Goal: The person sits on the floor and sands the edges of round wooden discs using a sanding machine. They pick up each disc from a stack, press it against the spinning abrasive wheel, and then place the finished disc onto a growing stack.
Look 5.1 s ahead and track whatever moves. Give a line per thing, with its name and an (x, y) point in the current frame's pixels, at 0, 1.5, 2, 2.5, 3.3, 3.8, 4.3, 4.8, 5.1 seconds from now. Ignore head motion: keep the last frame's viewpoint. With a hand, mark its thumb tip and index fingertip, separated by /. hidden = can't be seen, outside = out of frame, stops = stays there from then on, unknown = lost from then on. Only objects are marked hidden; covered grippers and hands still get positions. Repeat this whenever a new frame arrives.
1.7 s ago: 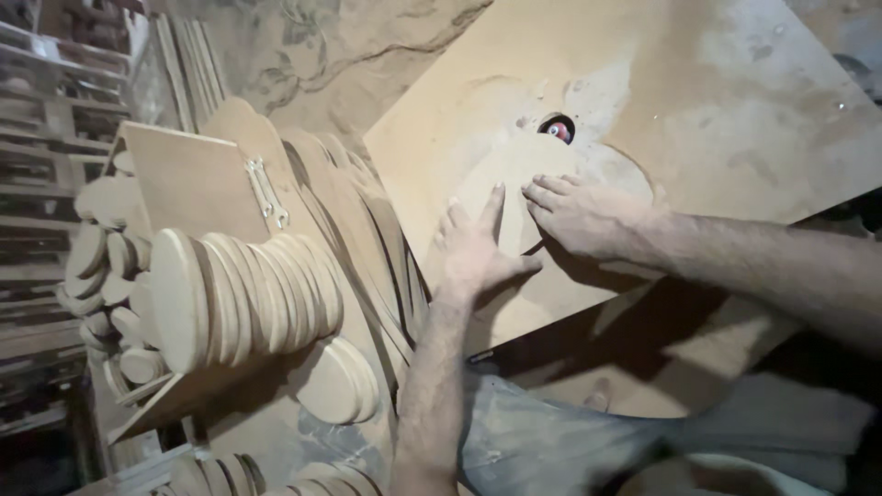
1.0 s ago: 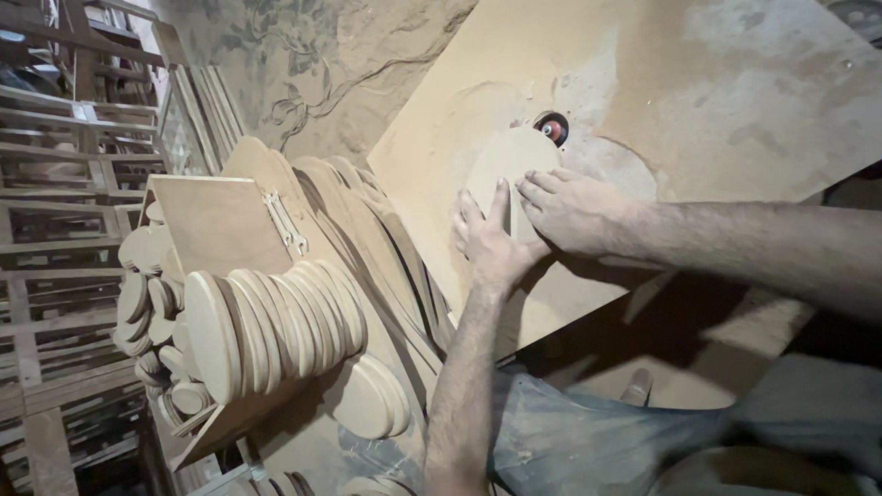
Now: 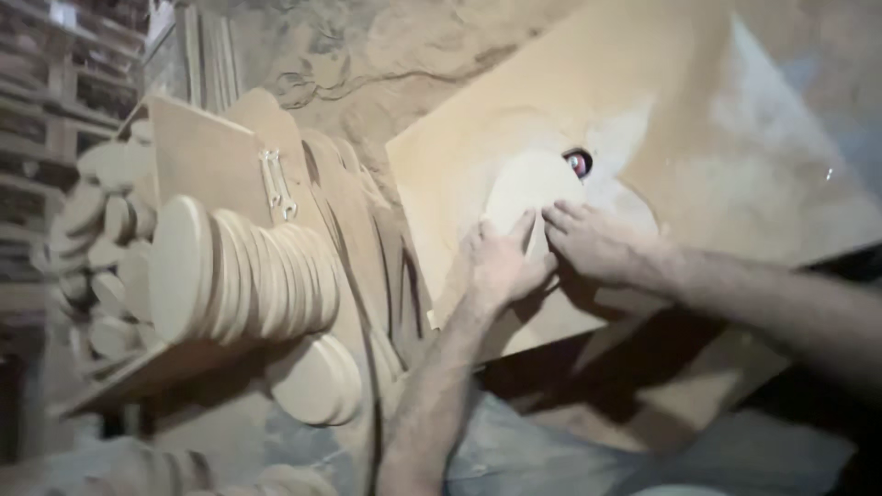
oval wooden disc: (535, 207) hidden (553, 179) (541, 178) (540, 196) (533, 199) (546, 193) (536, 190) (532, 185)

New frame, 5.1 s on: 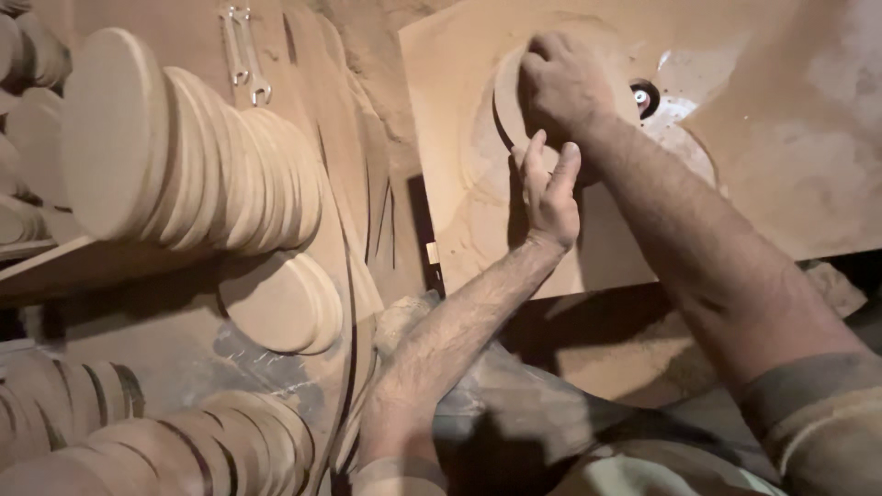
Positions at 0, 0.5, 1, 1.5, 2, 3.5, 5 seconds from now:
oval wooden disc: (565, 107) (565, 103) (562, 112) (563, 112) (575, 118) (455, 254) hidden
oval wooden disc: hidden hidden hidden hidden hidden (112, 417) (93, 413)
left hand: (567, 150)/(540, 133) (565, 145)/(524, 128) (508, 119)/(472, 114) (517, 128)/(491, 95) (576, 202)/(540, 145) (307, 214)/(291, 202) (163, 481)/outside
right hand: (528, 83)/(524, 62) (540, 75)/(548, 39) (506, 95)/(499, 67) (515, 114)/(504, 59) (510, 89)/(527, 75) (540, 210)/(524, 197) (595, 313)/(585, 283)

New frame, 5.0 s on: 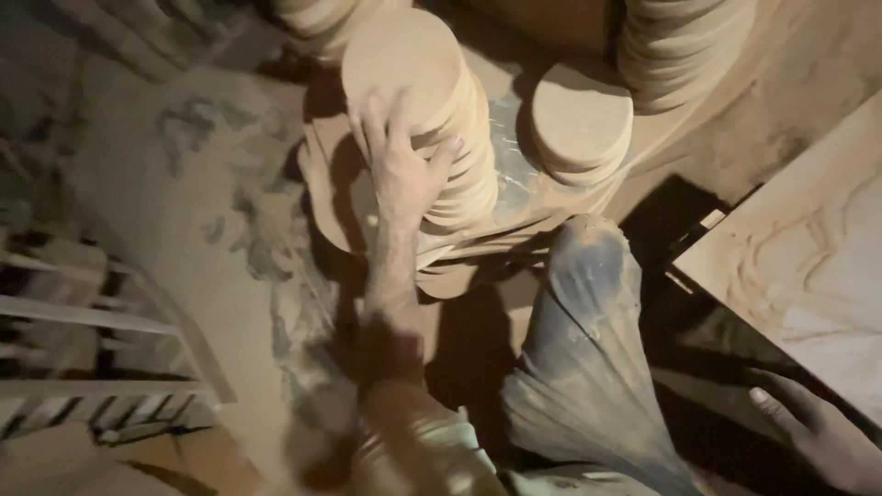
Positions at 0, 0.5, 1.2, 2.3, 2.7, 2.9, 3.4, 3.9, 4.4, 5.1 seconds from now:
oval wooden disc: (402, 69) (494, 62) (810, 286) (880, 385) outside outside (845, 356) (782, 294) (823, 314) (828, 316)
left hand: (450, 140)/(404, 92) (477, 93)/(454, 48) (879, 175)/outside outside outside outside outside (813, 221)/(809, 234) (778, 336)/outside (812, 331)/outside
right hand: (754, 395)/(759, 372) (776, 400)/(786, 365) outside outside outside outside outside outside outside (861, 398)/outside

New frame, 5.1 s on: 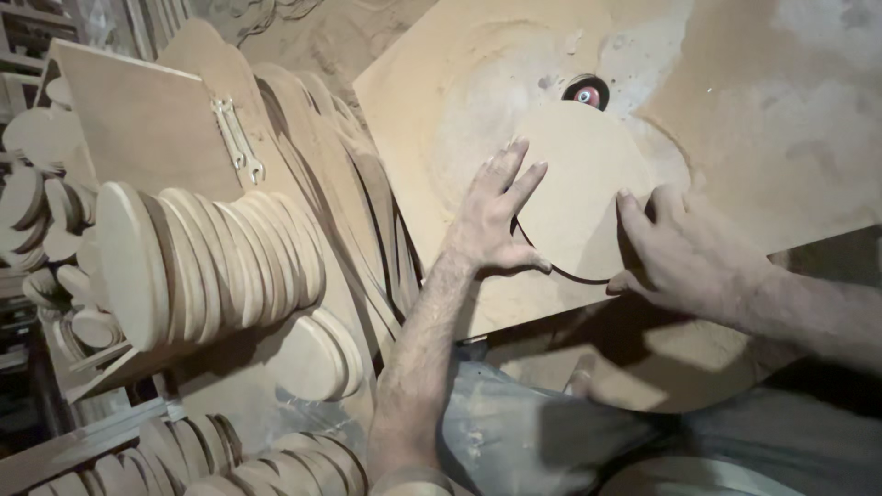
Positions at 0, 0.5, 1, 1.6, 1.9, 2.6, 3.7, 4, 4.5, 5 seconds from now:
oval wooden disc: (579, 190) (580, 181) (571, 180) (553, 161) (563, 170) (546, 164) (538, 156) (526, 153) (531, 163) (523, 160)
left hand: (550, 271)/(541, 163) (557, 264)/(537, 153) (562, 260)/(530, 140) (586, 233)/(501, 146) (592, 240)/(511, 146) (598, 226)/(508, 144) (579, 224)/(510, 143) (540, 226)/(528, 123) (547, 216)/(507, 126) (544, 202)/(494, 138)
right hand: (614, 292)/(625, 191) (624, 273)/(629, 175) (635, 246)/(610, 172) (650, 219)/(597, 167) (643, 235)/(622, 194) (638, 216)/(595, 164) (607, 211)/(583, 169) (596, 207)/(571, 169) (602, 222)/(558, 176) (576, 220)/(551, 180)

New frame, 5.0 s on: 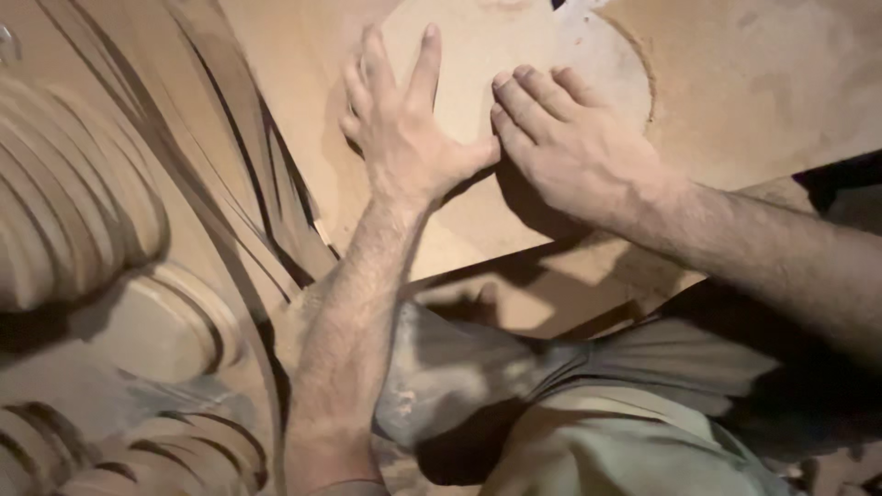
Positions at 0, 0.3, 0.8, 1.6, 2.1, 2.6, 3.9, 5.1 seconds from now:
oval wooden disc: (469, 69) (464, 55) (468, 40) (474, 64) (469, 54) (477, 57) (489, 68) (475, 52)
left hand: (487, 128)/(431, 32) (488, 107)/(431, 24) (494, 90)/(431, 11) (515, 147)/(450, 37) (494, 110)/(446, 33) (505, 121)/(458, 24) (510, 147)/(478, 22) (520, 149)/(454, 77)
right hand: (529, 151)/(502, 99) (525, 151)/(498, 97) (539, 151)/(509, 84) (551, 162)/(519, 84) (570, 169)/(530, 105) (544, 148)/(523, 102) (478, 24)/outside (426, 12)/(451, 6)

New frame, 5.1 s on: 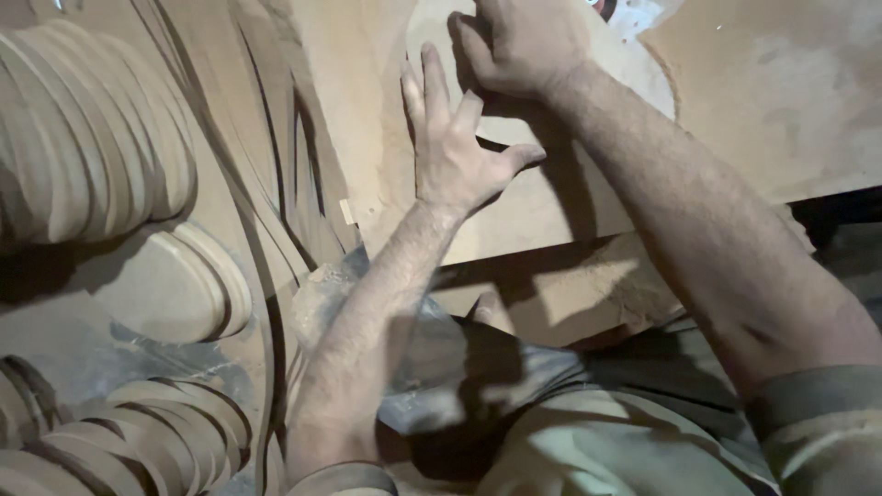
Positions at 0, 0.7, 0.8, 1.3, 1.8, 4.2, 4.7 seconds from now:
oval wooden disc: (503, 62) (476, 39) (482, 26) (509, 4) (509, 44) (503, 89) hidden
left hand: (538, 156)/(481, 83) (519, 127)/(472, 73) (519, 113)/(476, 50) (496, 102)/outside (503, 140)/(474, 11) (525, 95)/(490, 69) unknown
right hand: (460, 21)/(482, 20) outside (451, 5)/outside outside (477, 24)/(482, 21) unknown

